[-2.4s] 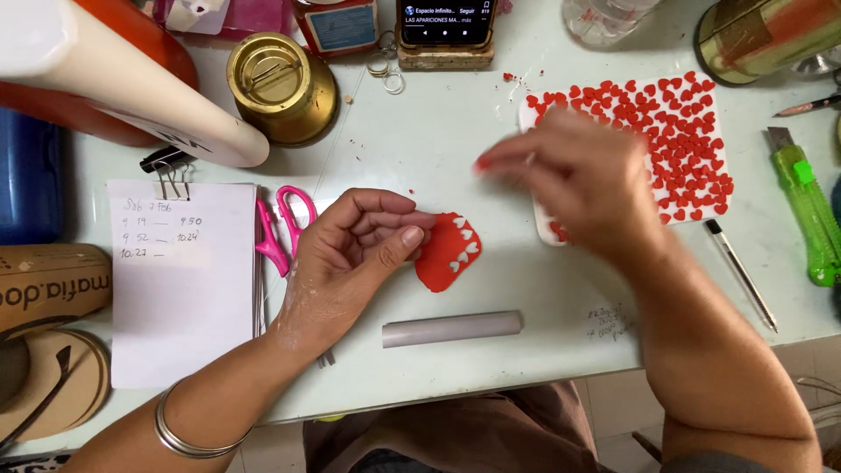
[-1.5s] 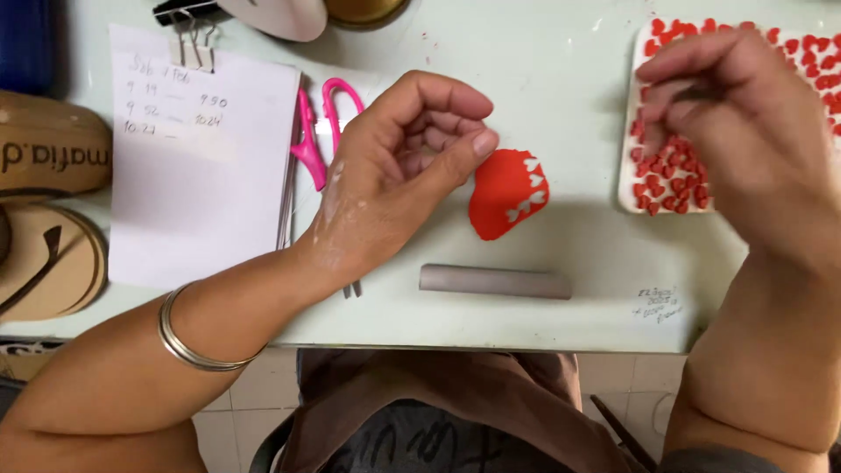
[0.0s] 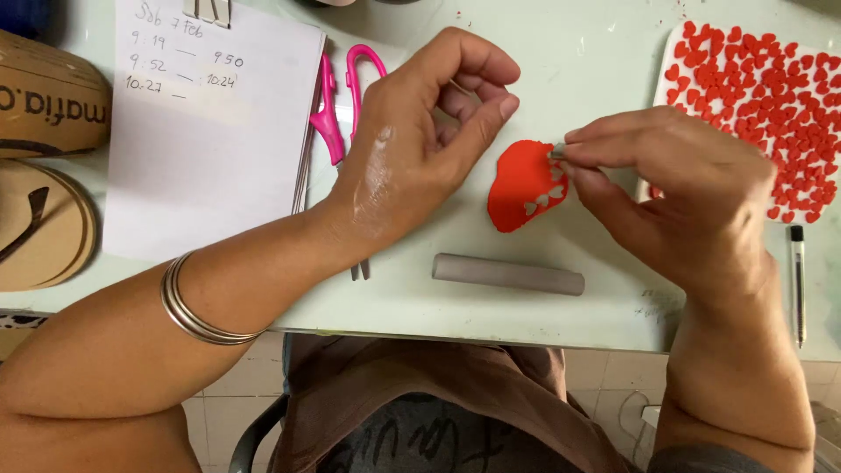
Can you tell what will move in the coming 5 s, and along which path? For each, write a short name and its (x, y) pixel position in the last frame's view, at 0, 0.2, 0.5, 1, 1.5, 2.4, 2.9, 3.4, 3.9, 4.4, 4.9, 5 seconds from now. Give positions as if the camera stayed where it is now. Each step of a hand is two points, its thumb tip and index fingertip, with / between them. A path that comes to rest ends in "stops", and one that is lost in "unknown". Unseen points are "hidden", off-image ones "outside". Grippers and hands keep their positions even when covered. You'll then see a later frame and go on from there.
small metal heart cutter: (559, 152) (554, 158) (552, 174) (546, 179) (555, 177) (562, 167) hidden hidden hidden (561, 161) (559, 148) (558, 147)
left hand: (510, 104)/(509, 85) (508, 108)/(512, 91) (509, 109)/(512, 93) (511, 111)/(514, 95) (522, 120)/(523, 106) (562, 187)/(584, 141) (605, 389)/(635, 351) unknown
right hand: (566, 157)/(570, 153) (561, 178)/(564, 178) (559, 198)/(566, 197) (568, 188)/(558, 184) (568, 186)/(567, 184) (579, 163)/(572, 162) (737, 210)/(709, 204) (636, 224)/(626, 226) (621, 238)/(612, 239) (575, 178)/(580, 144) (583, 161)/(575, 140) (585, 160)/(574, 139)

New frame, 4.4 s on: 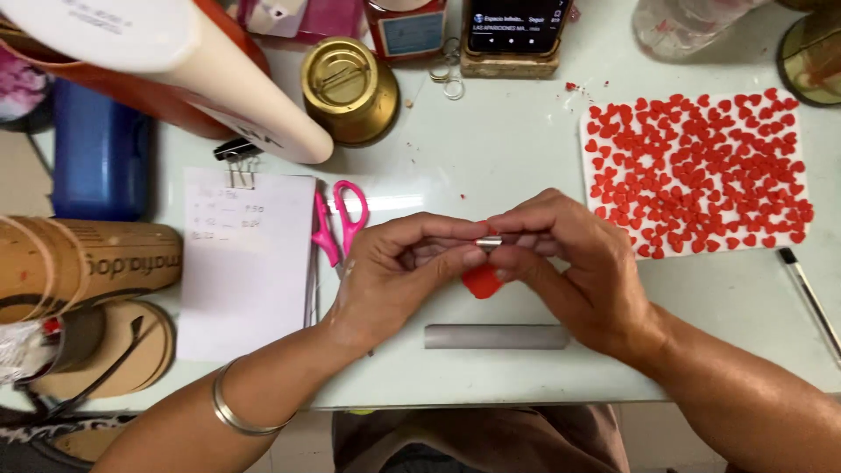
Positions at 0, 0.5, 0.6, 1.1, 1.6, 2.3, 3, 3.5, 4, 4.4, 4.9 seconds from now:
small metal heart cutter: (488, 243) (491, 231) (490, 231) (517, 220) hidden hidden hidden hidden hidden hidden hidden
small red clay heart: hidden (474, 227) (473, 226) (477, 231) (479, 231) (487, 235) (466, 218) (469, 231) (457, 238) (408, 194) (441, 214)
left hand: (477, 258)/(482, 231) (455, 227)/(478, 213) (454, 228)/(479, 212) (466, 239)/(476, 220) (469, 243)/(461, 215) (470, 238)/(473, 224) (457, 222)/(462, 211) (466, 243)/(464, 207) (453, 247)/(459, 231) (400, 205)/(404, 176) (430, 223)/(437, 202)
right hand: (501, 254)/(499, 228) (510, 238)/(504, 222) (511, 237)/(505, 221) (536, 217)/(522, 208) (513, 229)/(497, 227) (521, 221)/(503, 222) outside unknown

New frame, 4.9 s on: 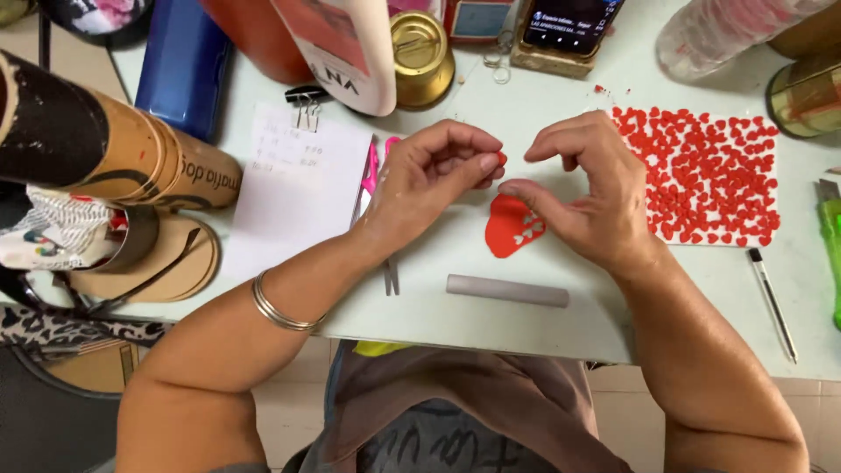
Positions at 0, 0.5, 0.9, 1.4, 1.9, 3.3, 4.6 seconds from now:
small red clay heart: (499, 159) (508, 169) (511, 165) (511, 171) hidden (630, 136) hidden
left hand: (491, 164)/(496, 150) (501, 177)/(497, 154) (499, 174)/(494, 149) (504, 179)/(507, 156) (512, 188)/(513, 162) (521, 184)/(527, 171) (469, 207)/(493, 200)
right hand: (500, 184)/(535, 152) (507, 174)/(511, 155) (519, 164)/(519, 154) (521, 173)/(520, 177) (533, 176)/(523, 179) (637, 133)/(640, 136) (451, 231)/(452, 222)

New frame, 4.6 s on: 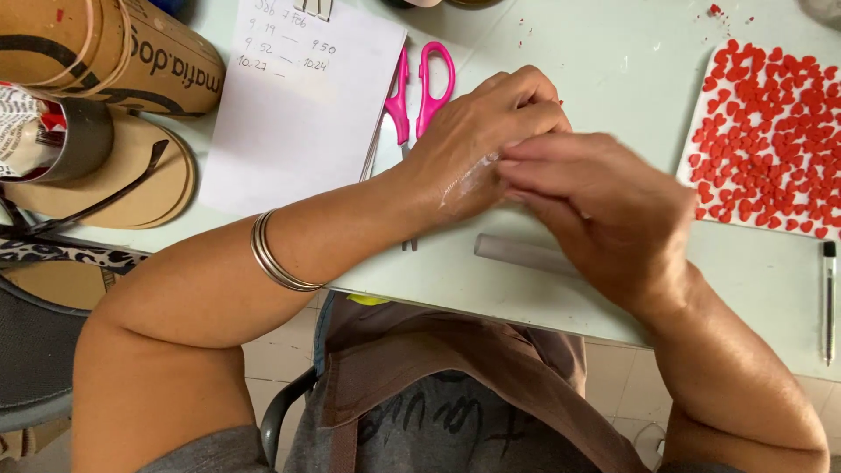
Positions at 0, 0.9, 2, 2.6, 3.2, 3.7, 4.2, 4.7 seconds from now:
small metal heart cutter: hidden (597, 141) (582, 140) (613, 124) (607, 138) (606, 132) (611, 119) hidden
left hand: (518, 155)/(554, 151) (530, 152)/(548, 136) (547, 149)/(562, 149) (565, 146)/(579, 115) (602, 158)/(611, 129) (604, 155)/(607, 123) (602, 130)/(619, 108) (499, 347)/(554, 374)
right hand: (501, 189)/(505, 176) (618, 133)/(634, 123) (599, 141)/(615, 139) (626, 133)/(687, 88) (624, 138)/(643, 105) (622, 138)/(646, 106) (624, 138)/(631, 97) (834, 238)/outside

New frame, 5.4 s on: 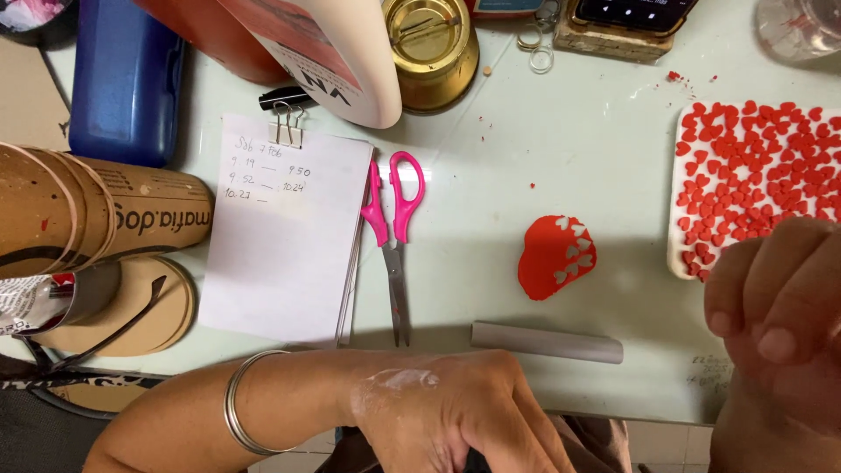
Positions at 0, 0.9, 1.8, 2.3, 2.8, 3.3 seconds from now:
small red clay heart: hidden (564, 234) (519, 207) (514, 202) hidden hidden
left hand: outside (552, 241)/(569, 221) (503, 202)/(530, 198) (505, 205)/(527, 200) (510, 212)/(534, 207) (515, 220)/(543, 216)
right hand: (819, 330)/(787, 356) (602, 236)/(585, 209) (599, 243)/(590, 222) (589, 246)/(589, 224) (596, 238)/(586, 233) (586, 228)/(609, 201)

